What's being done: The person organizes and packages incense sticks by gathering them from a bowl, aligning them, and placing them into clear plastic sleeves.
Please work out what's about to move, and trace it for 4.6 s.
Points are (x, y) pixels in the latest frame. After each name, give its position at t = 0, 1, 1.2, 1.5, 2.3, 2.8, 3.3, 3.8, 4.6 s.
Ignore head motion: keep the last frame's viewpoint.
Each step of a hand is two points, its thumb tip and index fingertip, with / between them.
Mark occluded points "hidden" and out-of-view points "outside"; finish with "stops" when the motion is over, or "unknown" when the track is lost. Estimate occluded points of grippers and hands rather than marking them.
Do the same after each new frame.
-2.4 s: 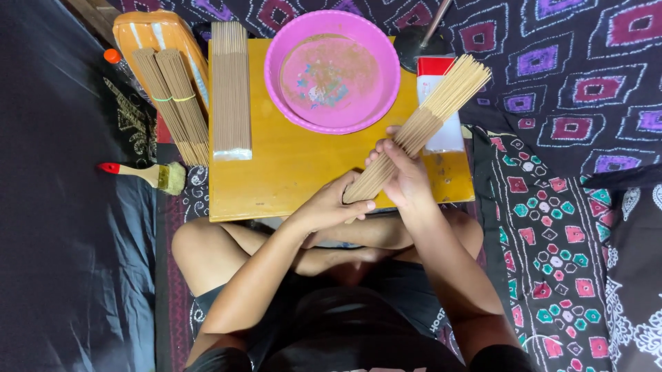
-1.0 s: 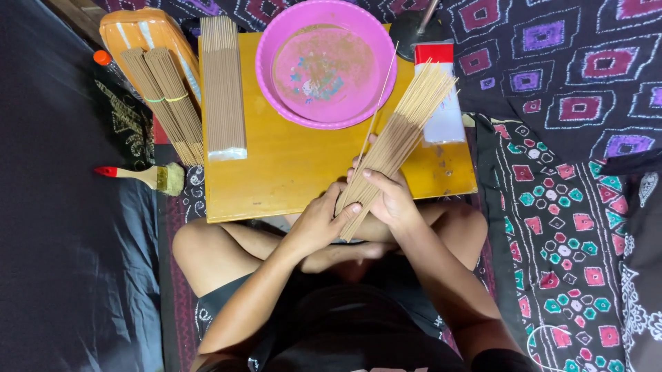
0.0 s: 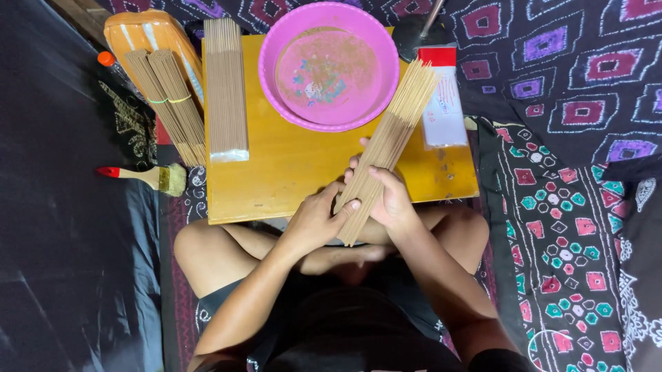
loose bunch of incense sticks: (387, 148) (407, 132) (411, 118) (388, 110) (382, 122) (378, 130) (372, 133) (383, 120) (304, 158)
left hand: (353, 203)/(347, 196) (354, 207)/(346, 179) (347, 197)/(348, 166) (361, 173)/(349, 140) (369, 186)/(360, 132) (364, 175)/(356, 164) (366, 177)/(355, 127) (372, 176)/(363, 153) (352, 176)/(344, 159)
right hand: (370, 169)/(363, 140) (373, 147)/(373, 137) (385, 132)/(383, 118) (337, 150)/(345, 128) (339, 166)/(348, 127) (340, 163)/(346, 141) (331, 167)/(346, 143) (343, 158)/(355, 140) (325, 209)/(332, 157)

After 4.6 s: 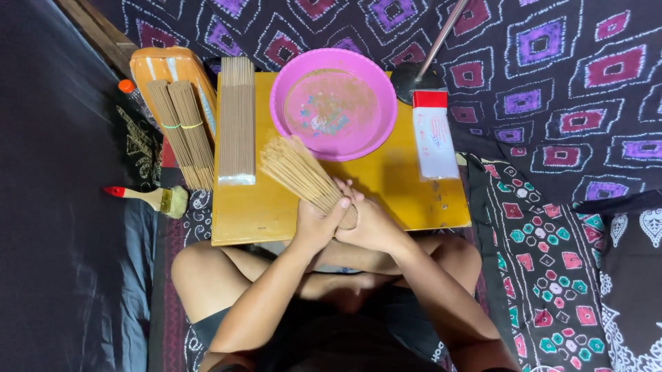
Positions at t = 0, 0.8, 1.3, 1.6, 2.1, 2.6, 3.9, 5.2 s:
loose bunch of incense sticks: (308, 181) (407, 314) (310, 208) (368, 190) (318, 241) (427, 262) (427, 302) (412, 256)
left hand: (354, 199)/(346, 183) (307, 190)/(331, 192) (367, 213)/(362, 206) (379, 211)/(365, 190) (294, 220)/(323, 165) (332, 202)/(338, 181) (336, 219)/(357, 202) (345, 200)/(355, 180)
right hand: (327, 230)/(333, 180) (343, 249)/(354, 244) (338, 216)/(345, 194) (337, 212)/(341, 189) (350, 222)/(356, 205) (350, 217)/(356, 216) (357, 223)/(371, 226) (384, 206)/(380, 201)

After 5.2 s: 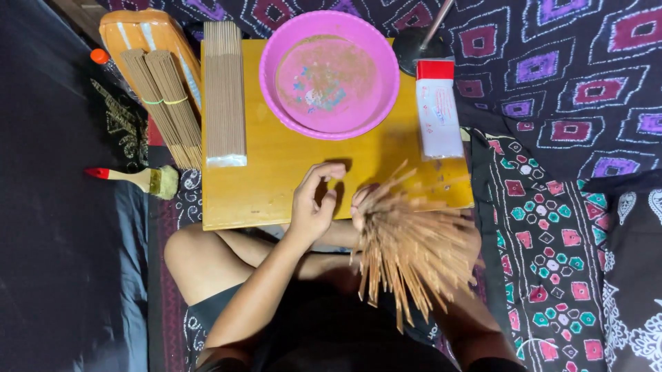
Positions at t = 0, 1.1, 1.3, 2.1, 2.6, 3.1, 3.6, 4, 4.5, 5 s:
loose bunch of incense sticks: (409, 243) (402, 301) (369, 220) (358, 131) (355, 132) (344, 139) (343, 151) (385, 306) (326, 164) (321, 169)
left hand: (336, 190)/(346, 168) (337, 195)/(351, 182) (352, 217)/(354, 163) (384, 165)/(353, 139) (380, 160)/(354, 135) (375, 166)/(350, 142) (323, 200)/(344, 146) (293, 159)/(308, 160) (327, 200)/(331, 181) (358, 192)/(348, 179)
right hand: (378, 192)/(375, 187) (337, 235)/(342, 230) (374, 188)/(364, 186) (340, 176)/(339, 158) (339, 171)/(343, 152) (334, 178)/(345, 159) (332, 194)/(345, 184) (324, 255)/(335, 252) (332, 199)/(337, 183) (328, 199)/(334, 171)

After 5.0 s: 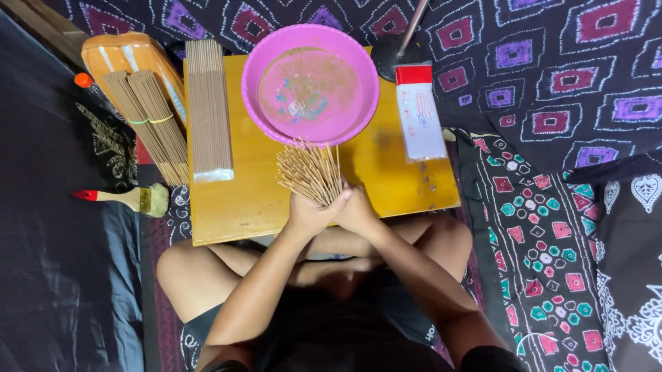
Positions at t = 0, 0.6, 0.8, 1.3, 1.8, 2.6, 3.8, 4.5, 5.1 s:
loose bunch of incense sticks: (314, 178) (378, 300) (351, 235) (349, 183) (327, 254) (335, 156) (384, 140) (420, 104) (367, 103)
left hand: (350, 200)/(340, 187) (309, 185)/(331, 182) (324, 208)/(329, 186) (369, 203)/(352, 166) (380, 221)/(372, 186) (362, 204)/(354, 174) (362, 203)/(360, 183) (360, 140)/(365, 111) (327, 124)/(331, 104)
right hand: (323, 206)/(328, 179) (321, 238)/(330, 239) (329, 206)/(334, 198) (333, 198)/(333, 182) (336, 199)/(341, 187) (326, 223)/(340, 172) (361, 197)/(338, 140) (407, 88)/(409, 86) (376, 161)/(378, 144)

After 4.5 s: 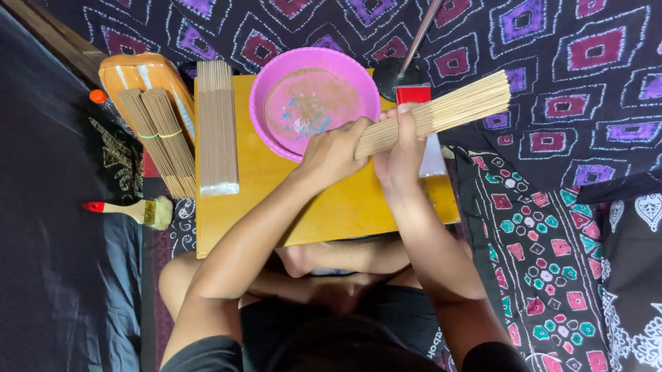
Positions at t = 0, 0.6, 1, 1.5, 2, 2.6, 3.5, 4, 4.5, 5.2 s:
loose bunch of incense sticks: (419, 122) (369, 120) (368, 123) (359, 122) (357, 114) (349, 129) (360, 177) (356, 167) (354, 161) (358, 165)
pink plastic bowl: (314, 105) (314, 105) (314, 105) (314, 105) (314, 105) (315, 121) (321, 166) stops
left hand: (361, 155)/(366, 128) (329, 140)/(334, 121) (332, 152)/(340, 110) (332, 134)/(330, 110) (322, 129)/(321, 102) (318, 191)/(322, 173) (336, 191)/(335, 164) (335, 175)/(330, 149) (326, 147)/(319, 123) (326, 164)/(318, 140)
right hand: (406, 107)/(409, 105) (377, 176)/(378, 160) (375, 177)/(368, 169) (343, 140)/(346, 113) (334, 152)/(329, 140) (339, 177)/(335, 171) (349, 192)/(346, 162) (344, 186)/(342, 156) (333, 151)/(331, 127) (336, 166)/(331, 136)

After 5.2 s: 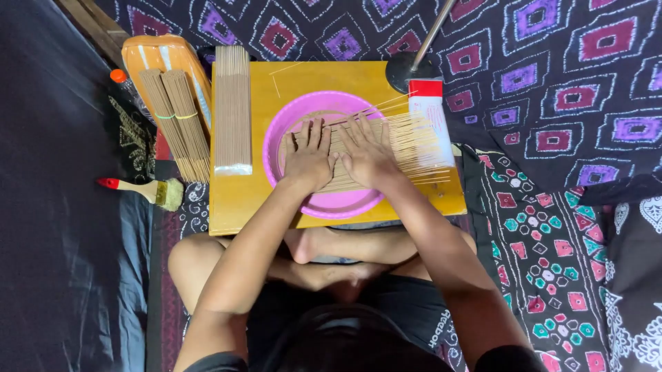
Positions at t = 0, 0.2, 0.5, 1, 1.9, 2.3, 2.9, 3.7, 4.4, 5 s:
loose bunch of incense sticks: (365, 155) (364, 151) (361, 151) (361, 150) (354, 96) stops
pink plastic bowl: (330, 155) (330, 155) (330, 155) (330, 155) (325, 139) (324, 94) stops
paintbrush with red-tipped handle: (146, 189) (146, 189) (146, 189) (146, 189) (146, 189) (146, 189) (138, 184) (145, 192) (335, 225) (326, 215)
left hand: (334, 153)/(327, 130) (324, 132)/(319, 106) (335, 179)/(331, 146) (328, 147)/(323, 122) (316, 205)/(319, 175) (307, 149)/(307, 125) (158, 183)/(162, 177) (150, 198)/(145, 201) (297, 226)/(297, 201) (248, 200)/(258, 189)
right hand: (344, 155)/(340, 127) (340, 129)/(339, 104) (346, 175)/(345, 143) (337, 148)/(337, 120) (335, 206)/(329, 175) (325, 156)/(323, 128) (333, 194)/(324, 189) (327, 202)/(317, 200) (340, 207)/(325, 187) (333, 200)/(308, 192)

